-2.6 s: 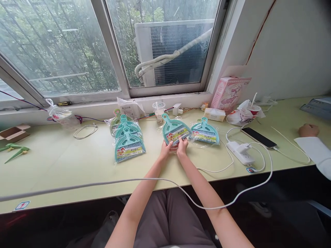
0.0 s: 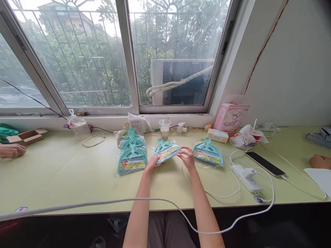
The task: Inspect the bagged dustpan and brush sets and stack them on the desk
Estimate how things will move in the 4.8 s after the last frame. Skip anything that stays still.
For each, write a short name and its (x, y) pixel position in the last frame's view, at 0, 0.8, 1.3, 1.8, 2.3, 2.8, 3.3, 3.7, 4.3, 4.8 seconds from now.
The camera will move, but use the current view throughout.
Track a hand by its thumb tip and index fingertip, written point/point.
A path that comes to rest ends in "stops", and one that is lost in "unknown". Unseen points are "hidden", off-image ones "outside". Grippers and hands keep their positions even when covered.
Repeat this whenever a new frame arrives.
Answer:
bagged teal dustpan and brush set: (167, 151) (171, 155) (168, 152) (135, 168) (132, 151) (133, 149) (133, 160) stops
teal dustpan: (208, 153) (208, 153) (208, 153) (208, 153) (208, 153) (208, 153) (208, 153) (206, 151) (165, 156) (160, 154)
small teal brush: (208, 152) (208, 152) (208, 152) (208, 152) (208, 152) (208, 152) (208, 152) (206, 150) (165, 156) (160, 154)
clear plastic bag: (208, 155) (208, 155) (208, 155) (208, 155) (208, 155) (208, 155) (208, 155) (206, 153) (165, 159) (159, 155)
yellow printed label card: (207, 158) (207, 158) (207, 158) (207, 158) (207, 158) (207, 158) (207, 158) (206, 157) (166, 163) (165, 160)
left hand: (162, 156)/(161, 154) (168, 163)/(162, 152) (165, 163)/(154, 153) (127, 182)/(124, 180) (124, 162)/(118, 157) (124, 160)/(118, 154) (162, 172)/(166, 170) (165, 165)/(171, 167) (155, 154)/(161, 152) (153, 153)/(151, 149)
right hand: (177, 154)/(177, 155) (179, 154)/(181, 148) (176, 155)/(178, 153) (149, 172)/(151, 167) (143, 157)/(144, 148) (142, 157)/(145, 147) (198, 148)/(198, 144) (221, 152)/(221, 154) (177, 150)/(176, 150) (168, 156)/(168, 159)

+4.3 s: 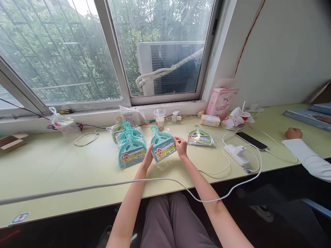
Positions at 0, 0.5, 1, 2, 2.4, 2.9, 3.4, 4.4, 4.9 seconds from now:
teal dustpan: (163, 145) (158, 144) (161, 143) (159, 138) (158, 140) (169, 143) (166, 149) (163, 145) (168, 150)
small teal brush: (163, 145) (158, 144) (161, 143) (160, 139) (159, 140) (171, 141) (184, 154) (203, 168) (168, 151)
clear plastic bag: (163, 148) (157, 145) (119, 132) (79, 168) stops
yellow printed label card: (165, 151) (163, 148) (170, 147) (181, 137) (183, 141) stops
left hand: (153, 144)/(158, 142) (151, 144)/(148, 140) (114, 142)/(113, 138) (150, 140)/(148, 134) (155, 145)/(152, 139) (167, 150)/(169, 141) (157, 143)/(158, 141) (152, 144)/(152, 140) (164, 146)/(163, 142)
right hand: (174, 138)/(173, 138) (166, 145)/(166, 148) (170, 144)/(169, 142) (184, 139)/(180, 141) (170, 142)/(167, 143) (169, 143)/(169, 143) (183, 147)/(185, 147) (205, 156)/(205, 159) (171, 142)/(171, 145)

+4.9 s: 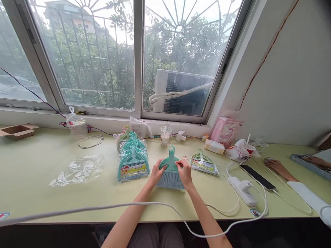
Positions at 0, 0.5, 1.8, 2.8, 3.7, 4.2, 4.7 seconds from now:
teal dustpan: (171, 170) (169, 168) (166, 160) (164, 163) (167, 164) (167, 163) (171, 163)
small teal brush: (171, 172) (169, 169) (167, 160) (164, 163) (166, 162) (166, 161) (170, 162)
yellow printed label card: (188, 163) (188, 163) (186, 169) (172, 160) (170, 168) (171, 166) (175, 168)
left hand: (168, 165)/(167, 161) (165, 163)/(165, 160) (161, 160)/(158, 156) (154, 158)/(160, 158) (163, 161)/(163, 160) (166, 167)/(162, 159) (171, 170)/(165, 157)
right hand: (176, 162)/(175, 166) (167, 157)/(167, 157) (184, 169)/(183, 166) (178, 166)/(173, 166) (179, 166)/(176, 166) (180, 165)/(178, 162) (176, 167)/(177, 165)

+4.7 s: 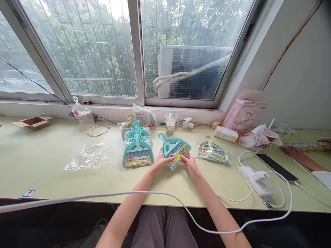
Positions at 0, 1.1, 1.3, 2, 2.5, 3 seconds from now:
teal dustpan: (175, 150) (183, 147) (183, 146) (175, 152) (181, 147) (184, 146)
small teal brush: (174, 149) (183, 146) (182, 145) (174, 151) (181, 145) (183, 144)
clear plastic bag: (88, 157) (82, 155) (93, 139) (152, 135) (168, 128) (170, 126)
yellow printed label card: (179, 156) (188, 152) (188, 152) (179, 157) (185, 152) (187, 152)
left hand: (175, 157)/(169, 144) (90, 154)/(92, 151) (102, 138)/(103, 132) (162, 141)/(163, 141) (169, 143)/(172, 142) (168, 140)/(153, 130)
right hand: (180, 154)/(181, 151) (189, 155)/(191, 151) (189, 155)/(189, 150) (182, 157)/(183, 153) (187, 154)/(188, 150) (188, 153)/(190, 149)

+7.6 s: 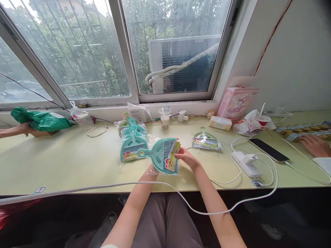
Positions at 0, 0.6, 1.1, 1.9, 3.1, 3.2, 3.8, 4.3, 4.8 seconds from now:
teal dustpan: (163, 155) (172, 142) (178, 137) (180, 137) (173, 143) (171, 144) (172, 145) (157, 155) (128, 146)
small teal brush: (163, 154) (172, 142) (178, 137) (180, 136) (173, 142) (171, 143) (173, 143) (157, 153) (128, 146)
clear plastic bag: (158, 156) (169, 144) (177, 139) (180, 138) (172, 144) (171, 145) (172, 146) (157, 156) (129, 149)
yellow printed label card: (172, 156) (178, 147) (182, 145) (182, 142) (174, 147) (171, 149) (173, 151) (157, 163) (129, 154)
left hand: (171, 146)/(178, 139) (165, 137)/(174, 137) (176, 146)/(172, 138) (178, 147)/(173, 141) (165, 146)/(166, 145) (164, 143)/(168, 145) (169, 152)/(168, 146) (154, 161)/(151, 155) (124, 154)/(119, 151)
right hand: (175, 155)/(172, 150) (179, 147)/(179, 142) (182, 145)/(185, 140) (183, 144)/(187, 140) (183, 146)/(182, 146) (182, 146)/(182, 148) (181, 146)/(182, 139) (172, 156)/(171, 149) (144, 149)/(144, 143)

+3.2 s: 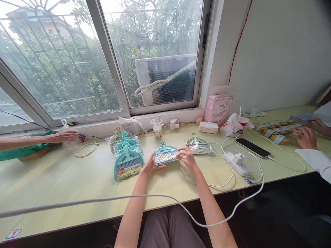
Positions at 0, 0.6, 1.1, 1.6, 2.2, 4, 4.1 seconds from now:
teal dustpan: (166, 154) (167, 155) (153, 168) (123, 163) (125, 145) (130, 169) (130, 169)
small teal brush: (166, 153) (167, 154) (153, 166) (123, 162) (125, 144) (130, 167) (130, 167)
clear plastic bag: (166, 156) (167, 156) (153, 169) (123, 165) (125, 147) (130, 171) (130, 171)
yellow printed label card: (167, 159) (169, 161) (154, 176) (124, 171) (127, 152) (130, 176) (130, 176)
bagged olive green dustpan and brush set: (199, 146) (199, 146) (199, 146) (199, 146) (199, 146) (164, 149) (162, 146)
left hand: (159, 154)/(163, 155) (165, 163)/(163, 156) (151, 175)/(147, 168) (118, 172)/(113, 169) (121, 153)/(115, 151) (156, 149)/(155, 146) unknown
right hand: (177, 155)/(177, 156) (176, 154)/(176, 147) (169, 166)/(167, 159) (140, 163)/(139, 157) (138, 150)/(140, 141) (174, 143)/(175, 145) (172, 145)/(174, 144)

